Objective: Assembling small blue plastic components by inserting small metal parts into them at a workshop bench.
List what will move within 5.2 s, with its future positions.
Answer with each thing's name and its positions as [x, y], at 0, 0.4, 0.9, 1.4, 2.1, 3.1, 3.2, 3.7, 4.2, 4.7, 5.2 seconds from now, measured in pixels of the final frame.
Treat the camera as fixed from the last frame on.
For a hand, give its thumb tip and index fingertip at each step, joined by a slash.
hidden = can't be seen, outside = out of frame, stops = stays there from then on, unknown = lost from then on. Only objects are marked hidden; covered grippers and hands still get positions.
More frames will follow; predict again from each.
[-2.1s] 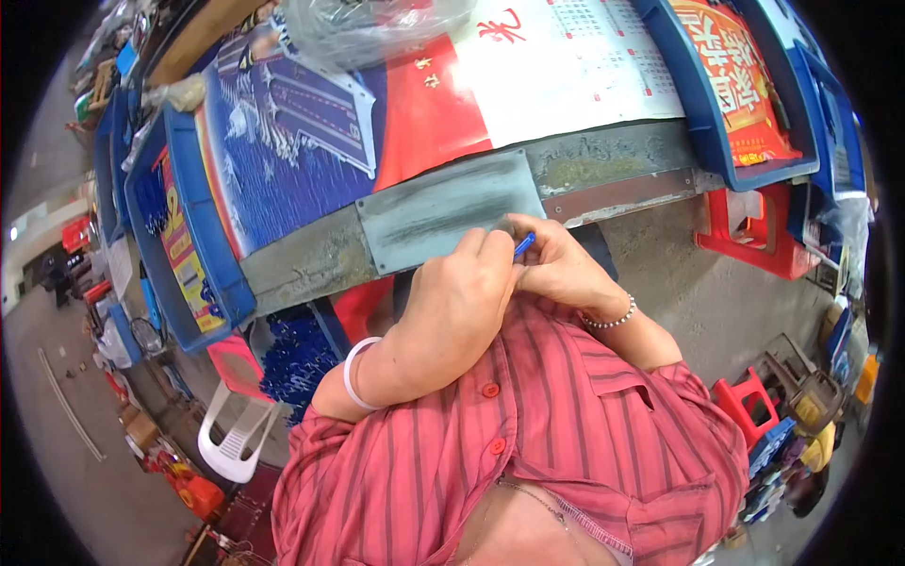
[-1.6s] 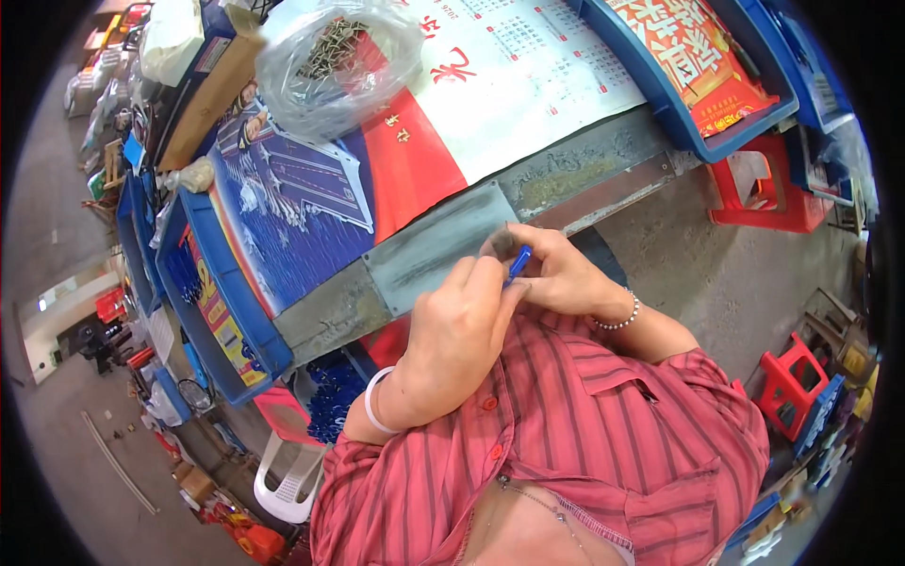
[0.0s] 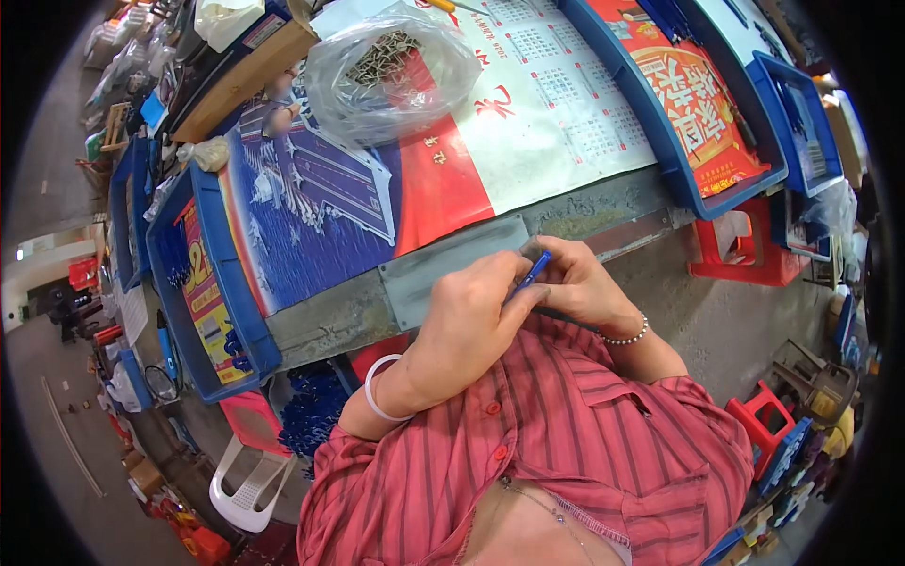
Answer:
blue plastic eyeglass temple arm: [533, 272] [531, 277] [528, 280] [514, 287] [393, 277] [399, 278] [400, 276] [426, 276] [425, 312] [435, 315] [469, 321]
blue plastic eyeglass temple arm: hidden hidden hidden hidden hidden hidden outside [638, 222] [501, 316] [492, 324] [494, 284]
thin metal pin insert: hidden hidden hidden hidden [425, 292] [429, 292] [434, 290] [466, 286] [465, 299] [475, 301] hidden
left hand: [537, 291]/[527, 270] [534, 296]/[523, 276] [529, 298]/[521, 281] [521, 299]/[511, 280] [406, 278]/[402, 285] [413, 277]/[429, 280] [413, 276]/[428, 278] [447, 277]/[460, 272] [453, 307]/[457, 291] [469, 312]/[464, 296] [488, 316]/[475, 308]
right hand: [519, 296]/[518, 269] [511, 301]/[517, 275] [506, 301]/[513, 275] [501, 301]/[513, 274] [670, 44]/[671, 43] [619, 16]/[632, 3] [641, 12]/[650, 5] [646, 212]/[635, 202] [505, 269]/[486, 271] [504, 275]/[488, 281] [503, 293]/[497, 286]

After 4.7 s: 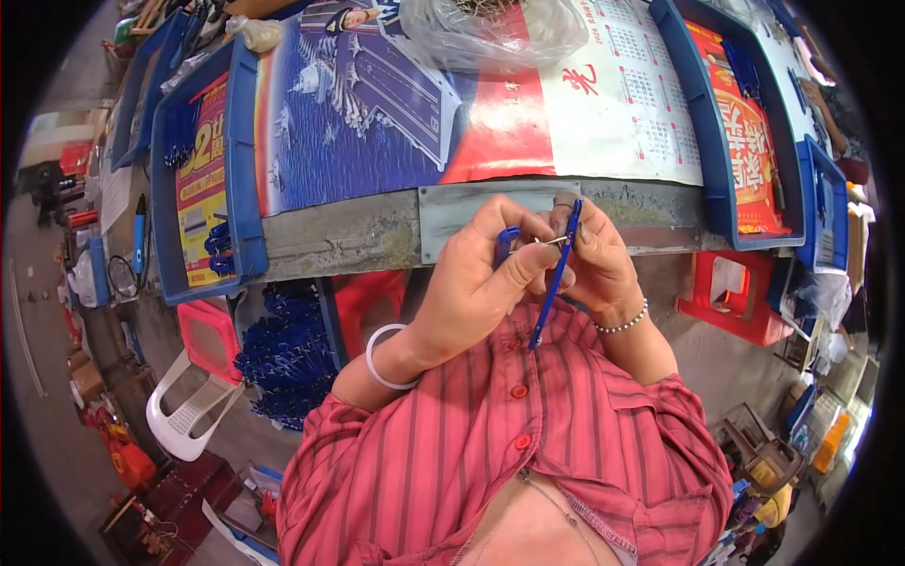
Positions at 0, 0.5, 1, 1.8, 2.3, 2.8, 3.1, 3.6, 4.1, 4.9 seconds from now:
blue plastic eyeglass temple arm: [505, 243] [533, 263] [526, 240] [500, 237] [482, 235] [502, 256] [488, 265] [487, 286] [448, 290] [441, 253]
blue plastic eyeglass temple arm: [557, 272] [566, 233] [567, 256] [515, 206] [527, 208] [542, 238] [551, 265] [526, 257] [497, 264] [454, 266]
left hand: [548, 248]/[541, 233] [555, 263]/[544, 250] [528, 236]/[520, 225] [515, 270]/[519, 258] [507, 228]/[496, 218] [517, 243]/[510, 231] [520, 272]/[513, 263] [489, 273]/[507, 264] [482, 288]/[482, 277] [410, 233]/[432, 240]
right hand: [585, 225]/[564, 227] [575, 244]/[566, 236] [541, 206]/[539, 212] [529, 228]/[533, 257] [568, 201]/[509, 223] [592, 275]/[522, 259] [547, 222]/[523, 236] [533, 239]/[500, 234] [508, 262]/[486, 262] [461, 321]/[492, 306]

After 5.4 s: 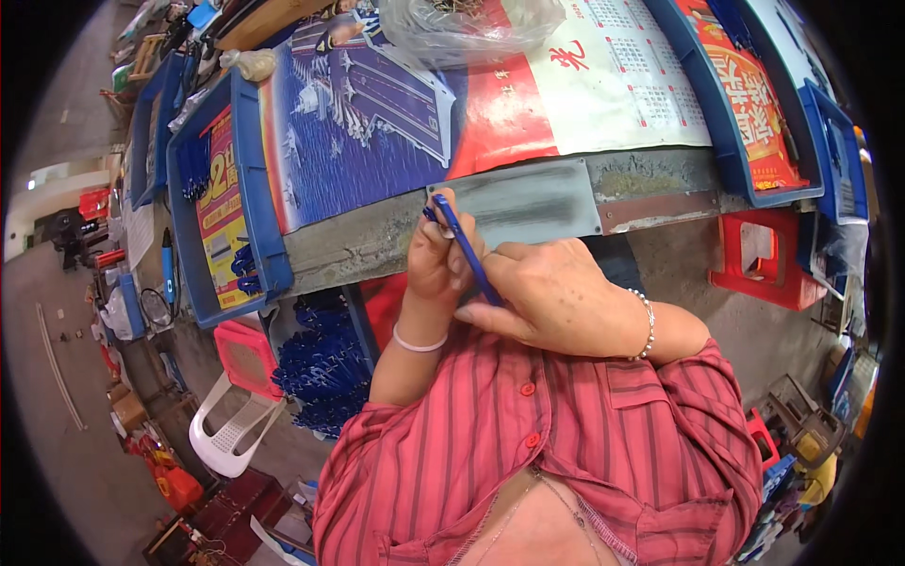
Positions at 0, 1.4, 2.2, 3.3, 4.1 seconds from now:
blue plastic eyeglass temple arm: [450, 241] [543, 222] [552, 215] [454, 255] [544, 237]
blue plastic eyeglass temple arm: [468, 250] [549, 217] [558, 210] [460, 251] [548, 232]
left hand: [424, 227]/[447, 226] [542, 257]/[532, 231] [549, 246]/[542, 233] [471, 262]/[466, 237] [529, 258]/[527, 235]
right hand: [478, 312]/[501, 278] [570, 229]/[562, 188] [575, 246]/[562, 196] [491, 262]/[485, 233] [543, 255]/[536, 218]

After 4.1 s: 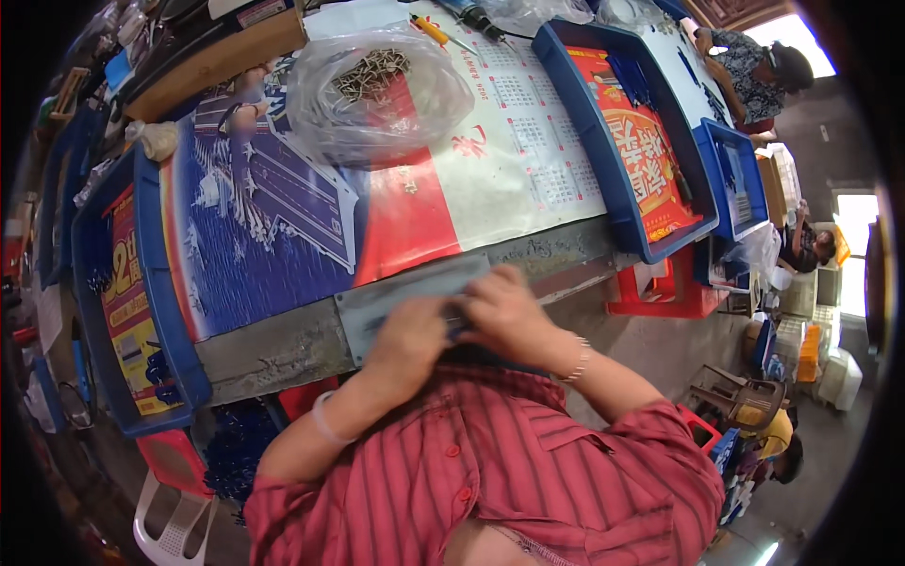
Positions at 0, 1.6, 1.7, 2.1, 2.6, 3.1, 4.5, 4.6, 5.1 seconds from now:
blue plastic eyeglass temple arm: [452, 325] [396, 336] [425, 326] [375, 337] [396, 326] hidden [417, 357] [417, 352] [424, 344]
blue plastic eyeglass temple arm: [455, 320] [397, 331] [426, 321] [376, 332] [397, 321] hidden [427, 355] [426, 350] [432, 343]
left hand: [440, 346]/[435, 326] [397, 349]/[387, 335] [415, 345]/[406, 331] [371, 350]/[361, 338] [387, 337]/[379, 334] [407, 329]/[405, 317] [425, 375]/[432, 364] [425, 367]/[433, 360] [433, 365]/[439, 350]
right hand: [453, 342]/[443, 309] [422, 339]/[410, 315] [441, 335]/[429, 310] [396, 339]/[386, 319] [415, 335]/[405, 312] [434, 324]/[428, 305] [434, 304]/[425, 302] [444, 295]/[428, 295] [424, 346]/[414, 315]

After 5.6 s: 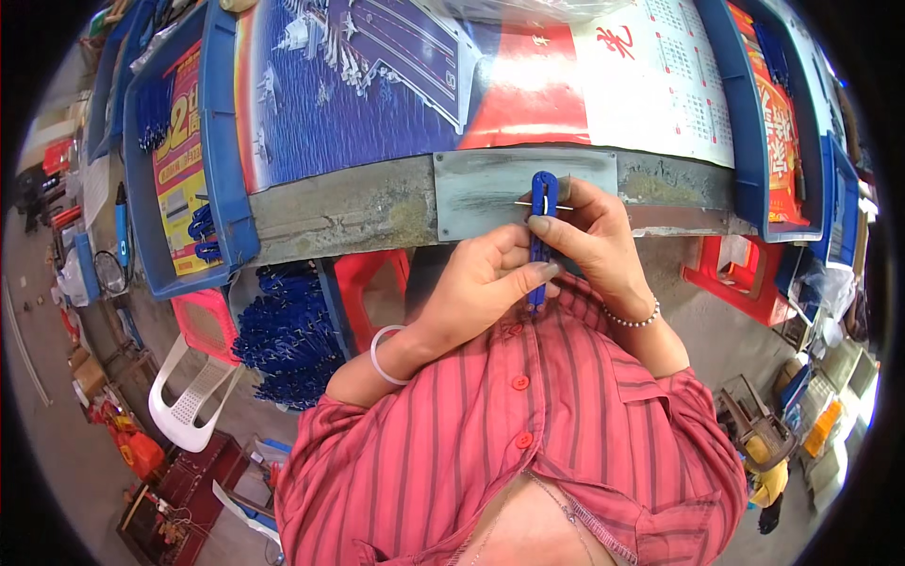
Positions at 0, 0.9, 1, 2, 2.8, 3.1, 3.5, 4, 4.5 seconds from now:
blue plastic eyeglass temple arm: [547, 233] [539, 226] [536, 226] [546, 226] [555, 240] [555, 243] [556, 236] [558, 247] [556, 253]
left hand: [545, 268]/[552, 250] [539, 260]/[545, 240] [539, 259]/[547, 239] [543, 258]/[555, 233] [552, 267]/[558, 259] [553, 271]/[557, 263] stops
right hand: [534, 223]/[531, 203] [644, 345]/[653, 357] [630, 296]/[649, 278] [536, 222]/[538, 193] [541, 209]/[558, 221] [538, 212]/[556, 223] [544, 197]/[556, 218] [543, 226]/[546, 223] [544, 227]/[549, 225]

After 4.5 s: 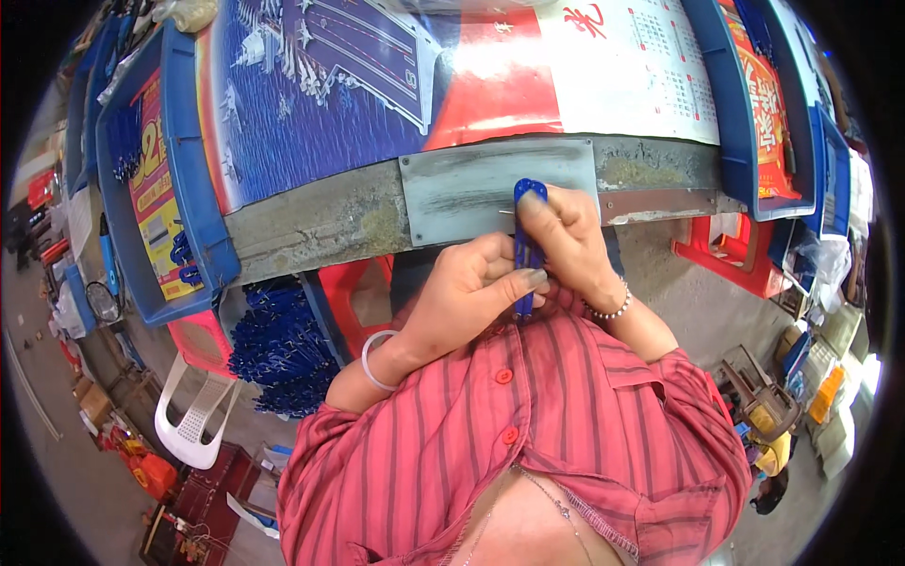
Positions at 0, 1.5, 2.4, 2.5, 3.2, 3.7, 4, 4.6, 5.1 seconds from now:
blue plastic eyeglass temple arm: [519, 248] [514, 244] [510, 241] [508, 237] [535, 270] [475, 200] [516, 194] [530, 180] [548, 203]
blue plastic eyeglass temple arm: [533, 250] [531, 247] [529, 241] [527, 237] [583, 199] [506, 208] [537, 194] [554, 181] [566, 204]
thin metal pin insert: [525, 215] [523, 214] [520, 213] [519, 209] [561, 240] [486, 179] [526, 164] [546, 154] [561, 177]
left hand: [533, 274]/[535, 266] [531, 276]/[531, 269] [508, 232]/[507, 211] [508, 228]/[509, 207] [548, 251]/[555, 227] [483, 193]/[465, 178] [515, 194]/[522, 184] [531, 183]/[533, 151] [543, 254]/[547, 251]
right hand: [518, 225]/[524, 221] [512, 222]/[523, 220] [523, 243]/[504, 200] [522, 244]/[504, 198] [578, 185]/[595, 143] [501, 229]/[515, 194] [529, 210]/[532, 190] [550, 181]/[545, 153] [549, 183]/[556, 183]

